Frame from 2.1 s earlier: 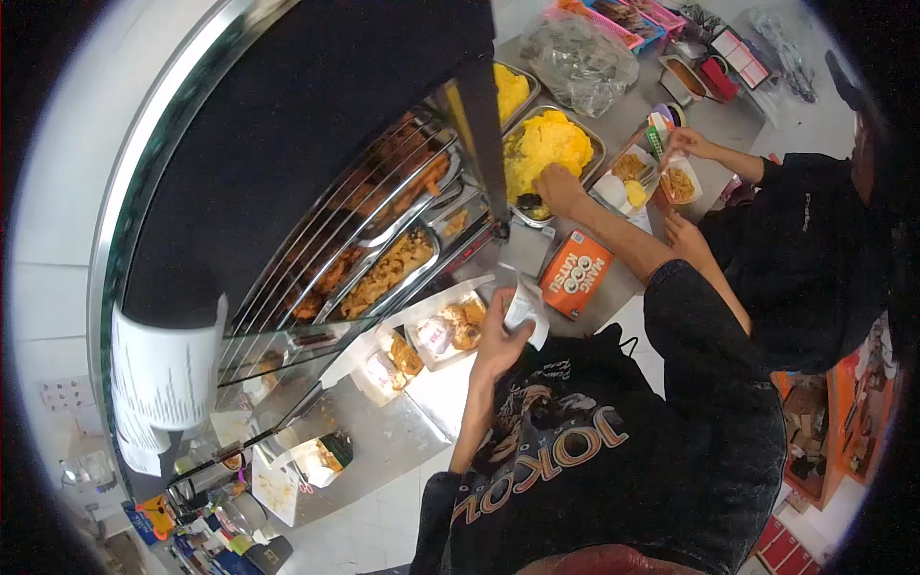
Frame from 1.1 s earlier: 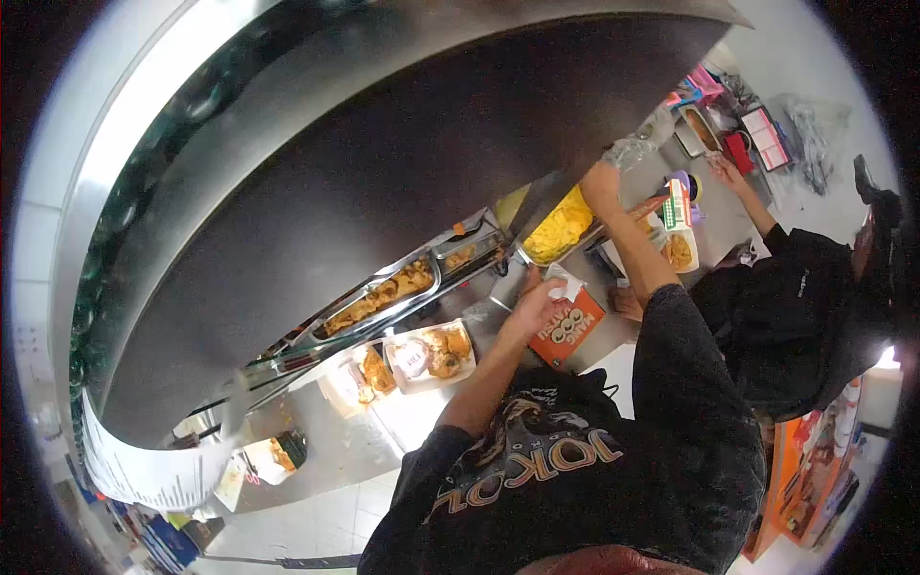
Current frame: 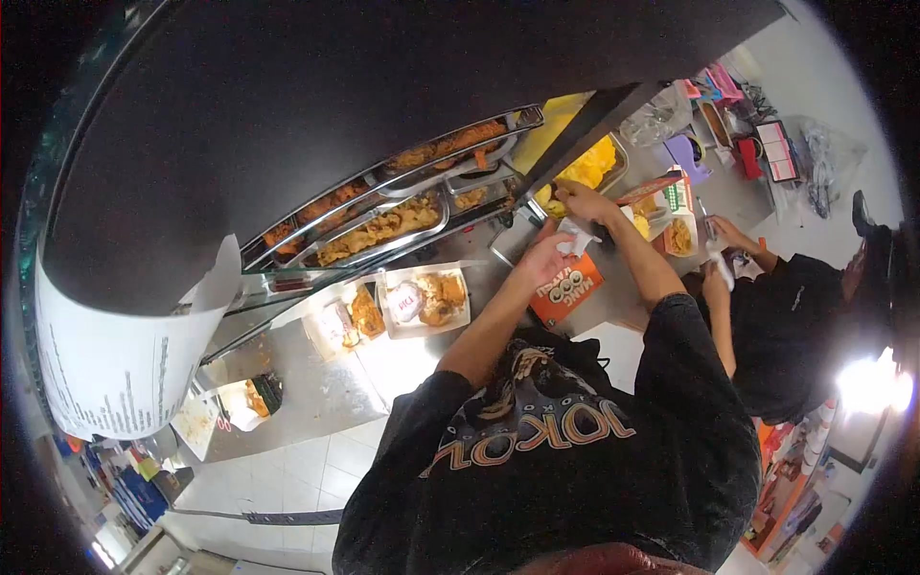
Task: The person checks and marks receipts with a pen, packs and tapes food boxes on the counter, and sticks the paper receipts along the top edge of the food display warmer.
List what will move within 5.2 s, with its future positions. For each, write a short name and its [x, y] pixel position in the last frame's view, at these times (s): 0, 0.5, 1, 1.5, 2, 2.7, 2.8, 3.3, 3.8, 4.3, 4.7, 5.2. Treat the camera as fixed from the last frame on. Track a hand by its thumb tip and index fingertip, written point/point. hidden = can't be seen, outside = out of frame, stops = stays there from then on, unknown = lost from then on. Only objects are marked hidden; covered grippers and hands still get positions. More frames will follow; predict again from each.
white paper receipt: [574, 237] [529, 285] [395, 359] [405, 348] [538, 287] [575, 236] [576, 237] [573, 233] [562, 242] [583, 241] [585, 243] [504, 301]
black serving spoon: [552, 198] [583, 187] [446, 283] [476, 272] [600, 150] [552, 150] [551, 153] [548, 168] [539, 181] [564, 210] [560, 202] [583, 207]
left hand: [571, 235]/[567, 216] [520, 297]/[516, 261] [396, 373]/[390, 353] [407, 367]/[399, 340] [538, 295]/[535, 244] [576, 233]/[546, 211] [577, 234]/[548, 211] [571, 232]/[545, 210] [564, 241]/[553, 224] [583, 238]/[574, 223] [586, 242]/[576, 223] [496, 323]/[491, 287]
right hand: [554, 189]/[550, 181] [593, 198]/[591, 209] [467, 306]/[448, 281] [491, 295]/[482, 291] [611, 161]/[619, 145] [564, 161]/[564, 144] [558, 170]/[555, 151] [550, 172]/[553, 163] [567, 196]/[550, 174] [580, 227]/[572, 202] [576, 203]/[577, 210] [596, 218]/[599, 234]

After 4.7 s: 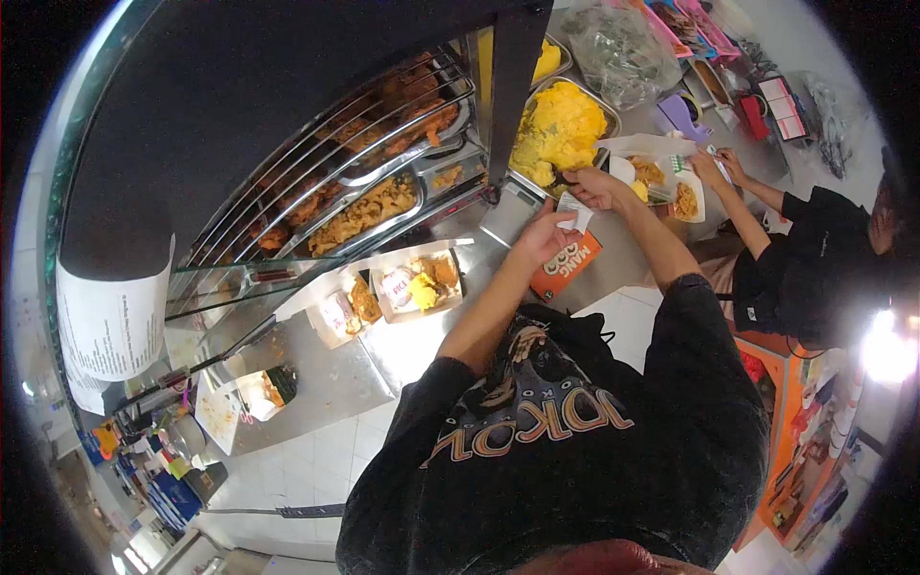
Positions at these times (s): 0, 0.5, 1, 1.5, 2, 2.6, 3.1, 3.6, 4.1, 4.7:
white paper receipt: [574, 213] [482, 276] [330, 401] [316, 395] [327, 363] [426, 279] [449, 268] [452, 278] [437, 296] [411, 327]
black serving spoon: [553, 175] [573, 176] [391, 261] [370, 277] [531, 208] [553, 179] stops
left hand: [572, 211]/[564, 193] [474, 299]/[470, 264] [338, 407]/[326, 394] [329, 404]/[314, 391] [345, 384]/[319, 359] [447, 311]/[419, 279] [469, 295]/[444, 269] [475, 305]/[451, 278] [460, 327]/[437, 301] [430, 352]/[406, 326]
right hand: [563, 174]/[565, 181] [576, 185]/[582, 201] [385, 300]/[379, 278] [361, 318]/[349, 300] [536, 237]/[533, 224] [626, 63]/[633, 59] [629, 53]/[642, 43] [664, 36]/[667, 42] [674, 35]/[669, 34] [659, 41]/[662, 37]

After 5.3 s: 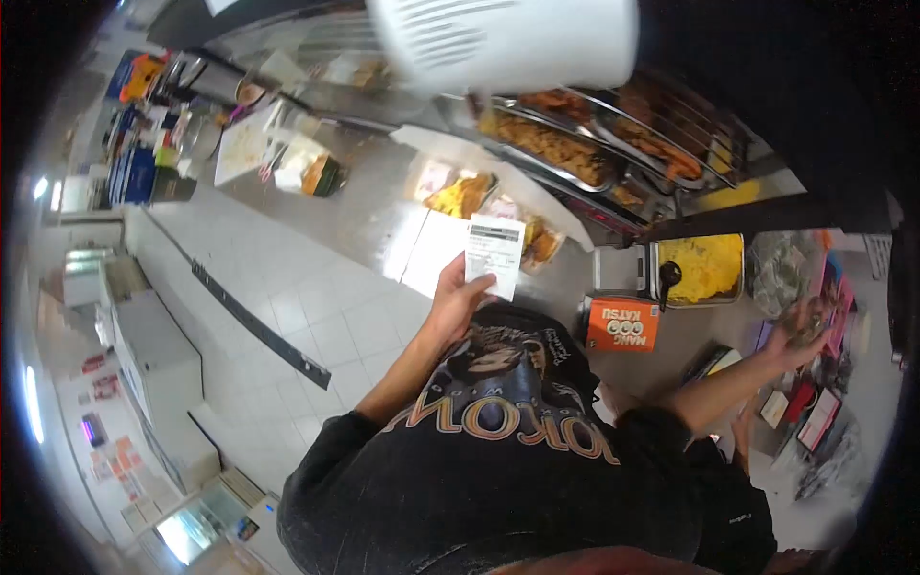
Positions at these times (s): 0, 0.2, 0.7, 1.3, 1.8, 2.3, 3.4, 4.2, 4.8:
white paper receipt: [494, 256] [439, 241] [343, 217] [340, 204] [344, 201] [324, 203] [393, 203] [412, 203] [471, 236]
takeaway box of chicken and rice: [529, 239] [529, 239] [523, 234] [539, 237] [548, 240] [543, 237] hidden hidden hidden
green sauce packet: [806, 322] [648, 300] [516, 223] stops
left hand: [492, 280]/[493, 253] [443, 263]/[442, 238] [347, 234]/[343, 211] [343, 221]/[342, 197] [347, 220]/[344, 197] [326, 220]/[324, 200] [378, 236]/[385, 194] [392, 232]/[398, 183] [450, 258]/[465, 224]
right hand: [824, 330]/[820, 299] [649, 280]/[644, 254] [530, 246]/[534, 253] [538, 259]/[555, 268] [566, 248]/[582, 247] [503, 228]/[508, 218] [423, 204]/[422, 211] [445, 207]/[444, 210] [503, 242]/[502, 245]

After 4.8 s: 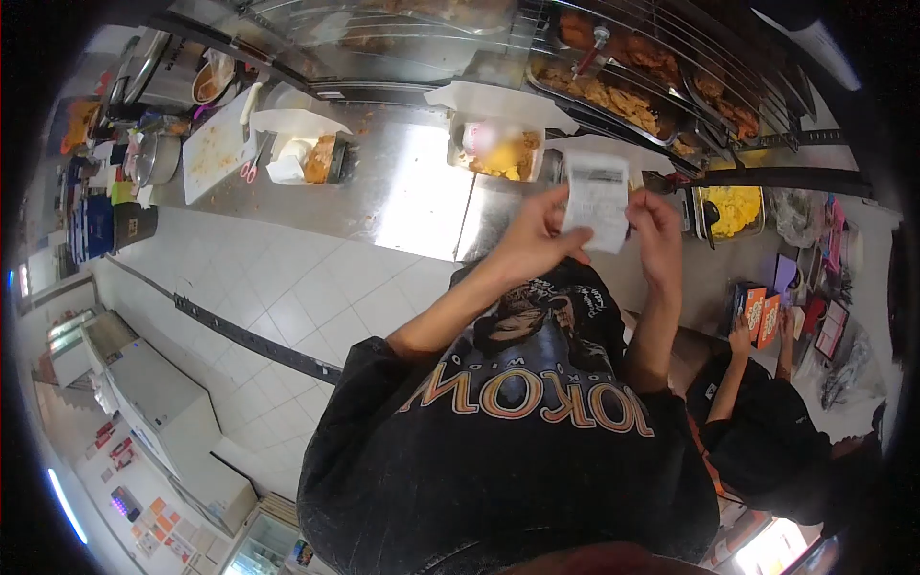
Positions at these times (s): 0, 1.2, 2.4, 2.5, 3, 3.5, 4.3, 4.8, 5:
white paper receipt: [595, 201] [545, 213] [563, 207] [582, 217] [723, 273] [745, 238] [755, 230] [762, 225] [759, 237]
left hand: [585, 228]/[588, 189] [549, 190]/[574, 196] [565, 194]/[575, 185] [584, 210]/[597, 201] [739, 275]/[720, 250] [754, 241]/[739, 234] [746, 204]/[735, 202] [770, 216]/[760, 207] [768, 244]/[758, 228]
right hand: [628, 205]/[625, 208] [568, 246]/[561, 248] [609, 275]/[614, 267] [633, 276]/[635, 269] [837, 237]/[831, 234] [842, 237]/[838, 243] [842, 257]/[841, 260] unknown

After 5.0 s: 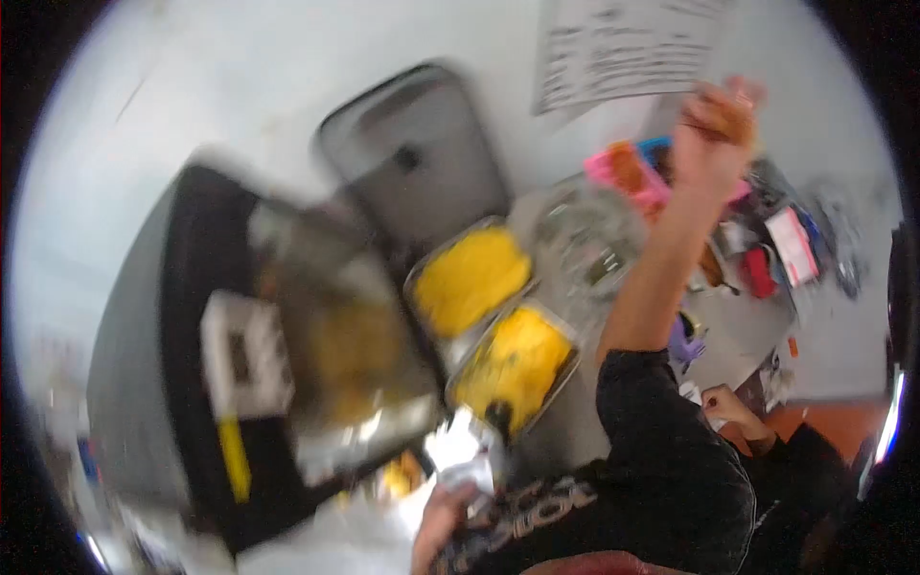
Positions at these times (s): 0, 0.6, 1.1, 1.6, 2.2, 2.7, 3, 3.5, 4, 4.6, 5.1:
white paper receipt: [466, 476] [311, 563] [308, 566] [335, 560] [469, 513] [453, 508] [445, 510] stops
orange sauce packet: [726, 118] [382, 496] [386, 493] stops
red-orange sauce packet: [730, 118] [390, 480] [346, 481] [307, 474] stops
green-tipped pen: hidden hidden hidden hidden [691, 379] [694, 364] [634, 412] [514, 509] [461, 524] stops
left hand: [471, 480]/[469, 460] [309, 567]/[314, 557] [306, 570]/[309, 559] [333, 563]/[335, 551] [462, 515]/[459, 506] [453, 519]/[452, 503] [443, 515]/[444, 500] [446, 518]/[438, 501] stops
right hand: [755, 107]/[749, 86] [355, 518]/[354, 505] [322, 511]/[330, 501] [399, 549]/[407, 547] [660, 411]/[664, 408] [687, 359]/[690, 355] [634, 409]/[635, 398] [531, 482]/[514, 491] [461, 512]/[458, 512] stops

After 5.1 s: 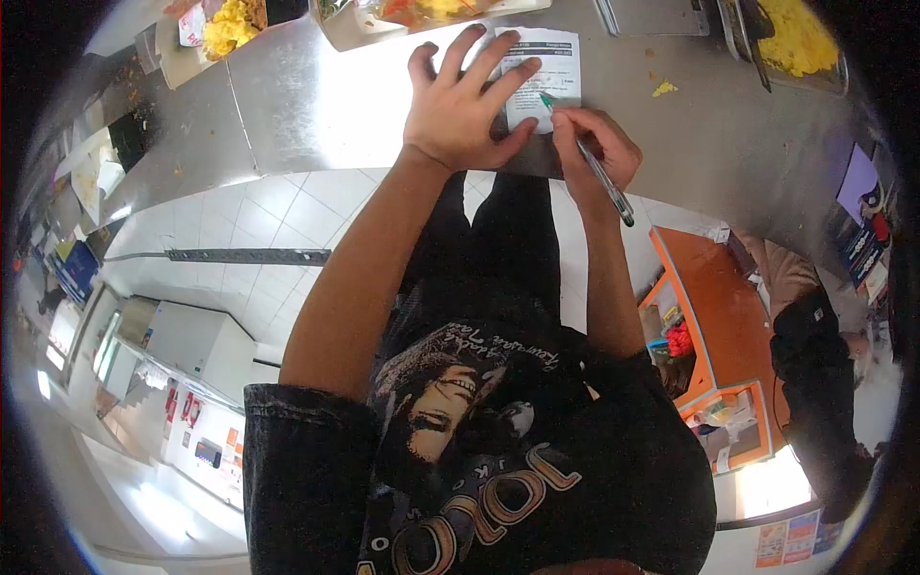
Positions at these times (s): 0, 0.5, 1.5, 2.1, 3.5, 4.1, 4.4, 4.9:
red-lidded takeaway box of chicken and rice: [213, 29] [213, 29] [213, 29] [213, 29] [211, 21] [249, 32] [288, 52] [282, 105]
green-tipped pen: [588, 158] [589, 158] [592, 161] [599, 155] [538, 101] stops
right hand: [555, 117]/[562, 108] [554, 116]/[561, 106] [564, 119]/[569, 111] [568, 110]/[571, 105] [254, 64]/[298, 38] [236, 7]/[264, 16] [216, 50]/[238, 18] [223, 126]/[231, 93]

